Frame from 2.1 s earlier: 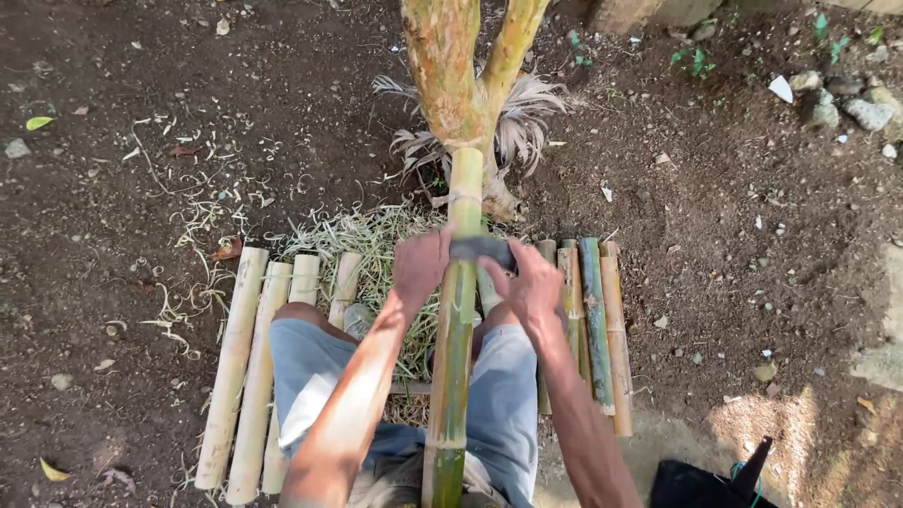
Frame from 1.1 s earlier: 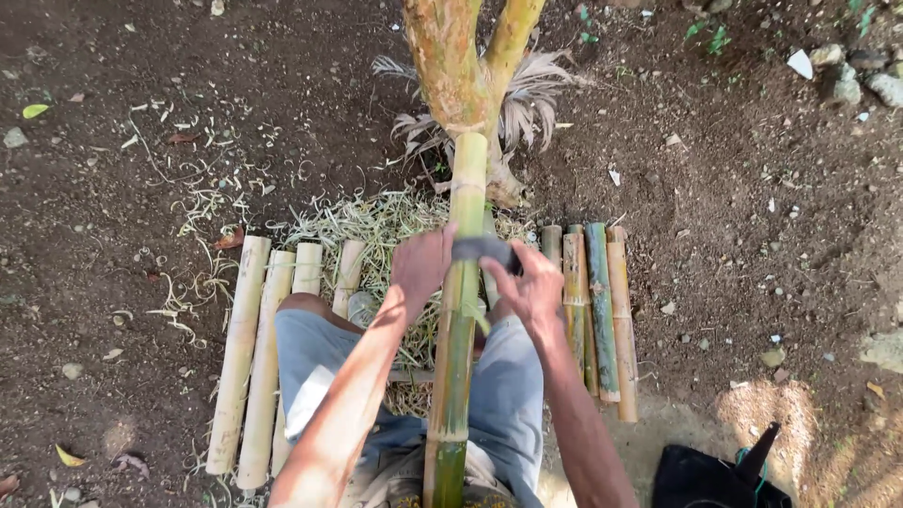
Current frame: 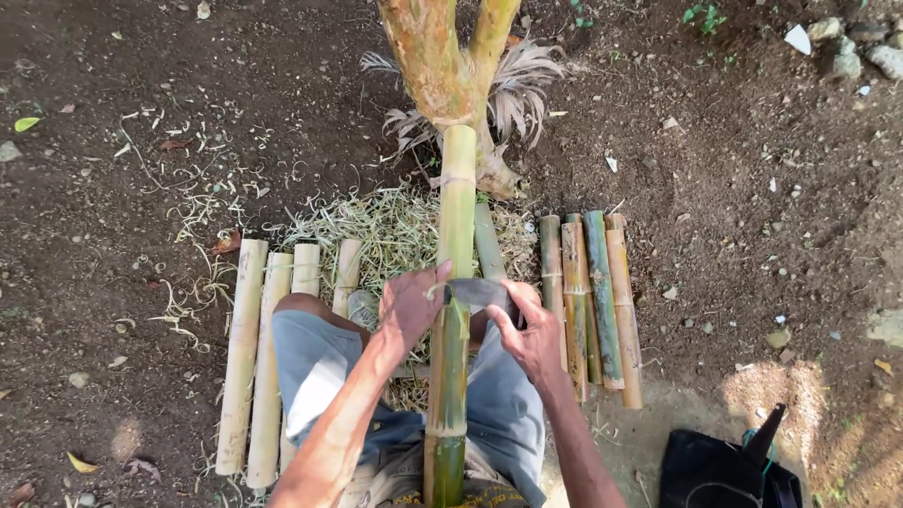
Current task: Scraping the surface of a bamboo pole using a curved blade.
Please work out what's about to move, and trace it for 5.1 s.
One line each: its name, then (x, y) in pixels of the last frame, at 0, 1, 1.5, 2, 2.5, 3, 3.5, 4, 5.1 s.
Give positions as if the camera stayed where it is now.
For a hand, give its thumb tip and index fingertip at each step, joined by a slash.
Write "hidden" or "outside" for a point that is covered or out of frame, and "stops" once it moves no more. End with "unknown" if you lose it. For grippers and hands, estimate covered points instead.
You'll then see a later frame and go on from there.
long green-yellow bamboo pole: (451, 313) (451, 313) (451, 313) (450, 320) (452, 331) (447, 344) (403, 317) (353, 328) (446, 320)
curved blade with handle: (484, 294) (485, 281) (502, 306) (535, 326) (532, 324) (526, 328) (532, 322) (534, 318) (529, 323)
left hand: (445, 265)/(441, 280) (445, 248)/(434, 278) (433, 270)/(418, 266) (431, 308)/(431, 297) (466, 286)/(461, 289) (461, 307)/(461, 309) (409, 279)/(408, 276) (459, 264)/(436, 220) (451, 309)/(462, 288)
right hand: (490, 308)/(503, 281) (492, 296)/(503, 277) (507, 323)/(527, 305) (534, 336)/(524, 341) (528, 335)/(521, 336) (523, 337)/(517, 336) (530, 332)/(519, 337) (532, 331)/(521, 335) (528, 336)/(517, 341)

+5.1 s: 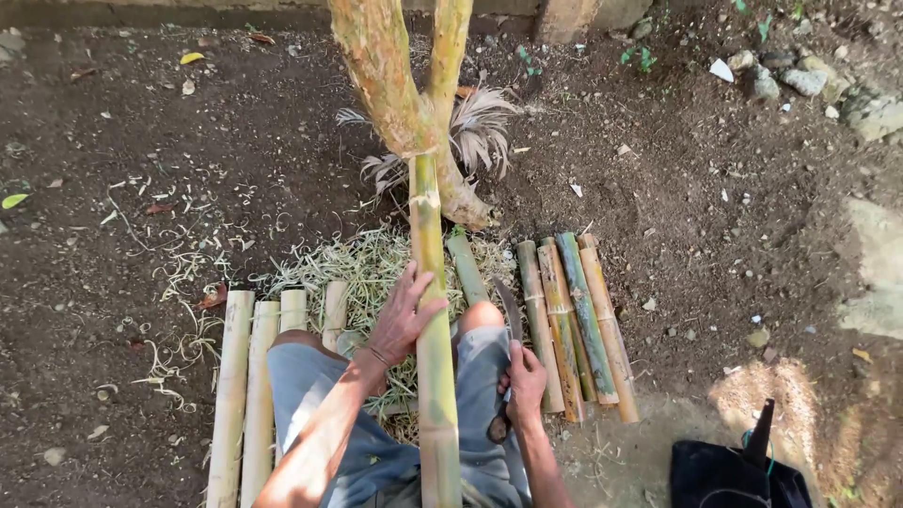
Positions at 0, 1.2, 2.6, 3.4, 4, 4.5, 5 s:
curved blade with handle: (515, 332) (438, 311) (442, 313) (444, 312) (438, 238) (443, 324) (442, 235)
left hand: (437, 322)/(444, 300) (400, 269)/(398, 263) (408, 280)/(411, 269) (408, 279)/(410, 277) (404, 205)/(404, 203) (411, 300)/(411, 286) (409, 202)/(408, 202)
right hand: (514, 343)/(505, 351) (444, 323)/(452, 302) (458, 297)/(464, 298) (459, 295)/(469, 298) (449, 217)/(457, 221) (458, 306)/(458, 305) (456, 217)/(462, 222)

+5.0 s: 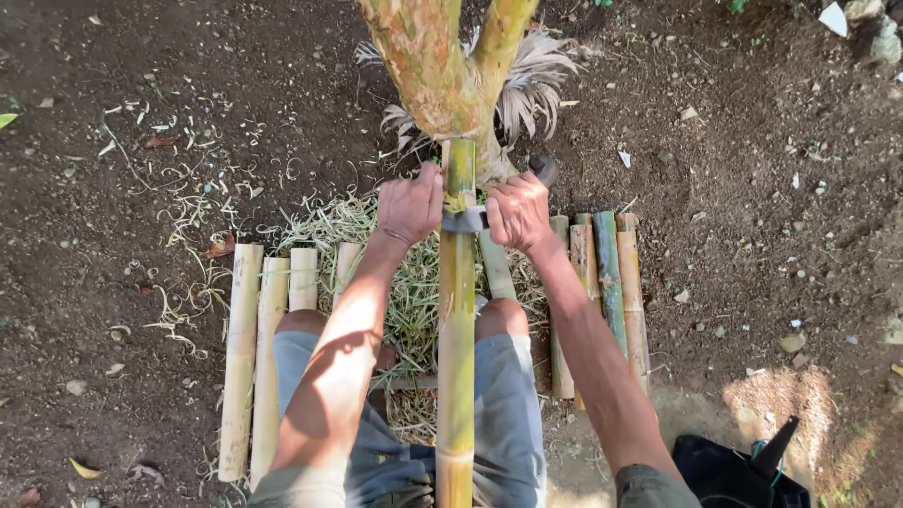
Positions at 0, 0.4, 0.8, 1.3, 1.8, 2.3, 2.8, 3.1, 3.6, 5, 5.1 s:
curved blade with handle: (471, 220) (464, 320) (462, 271) (462, 284) (461, 274) (458, 224) (462, 229) (466, 236) (467, 185) (454, 223) (449, 196)
left hand: (437, 177)/(436, 175) (429, 283)/(430, 270) (423, 231)/(426, 223) (428, 245)/(431, 241) (425, 235)/(429, 230) (425, 183)/(425, 159) (396, 167)/(405, 184) (393, 187)/(399, 202) (387, 148)/(405, 163) (381, 196)/(388, 201) (377, 170)/(390, 179)
right hand: (489, 203)/(496, 208) (484, 298)/(491, 299) (480, 249)/(490, 252) (481, 264)/(488, 266) (479, 254)/(491, 258) (479, 210)/(488, 217) (479, 216)/(491, 204) (543, 191)/(550, 187) (543, 133)/(537, 142) (531, 154)/(530, 161) (527, 127)/(523, 135)

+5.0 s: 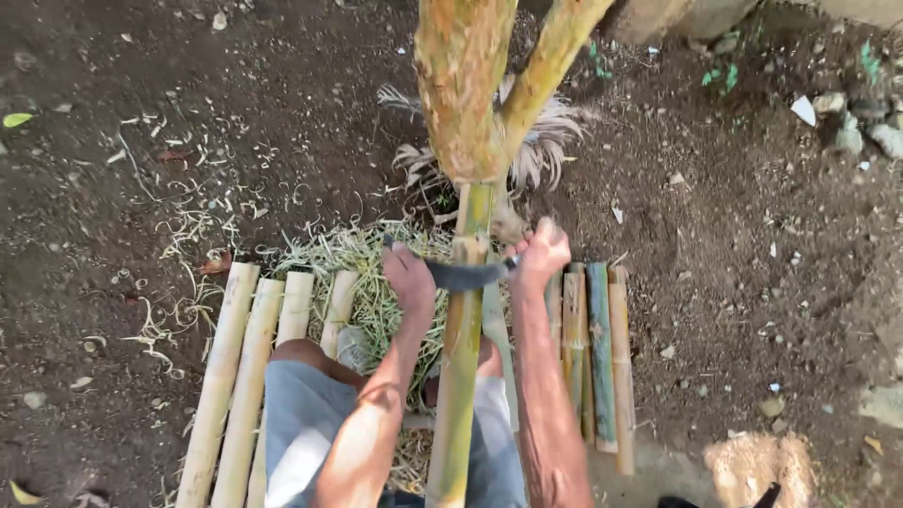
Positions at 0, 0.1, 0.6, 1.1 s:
curved blade with handle: (467, 277) (464, 251) (472, 281) (476, 271)
left hand: (398, 245)/(402, 250) (396, 221)/(407, 229) (404, 240)/(413, 247) (409, 233)/(419, 242)
right hand: (546, 219)/(545, 226) (542, 194)/(538, 200) (547, 228)/(540, 233) (553, 224)/(548, 226)

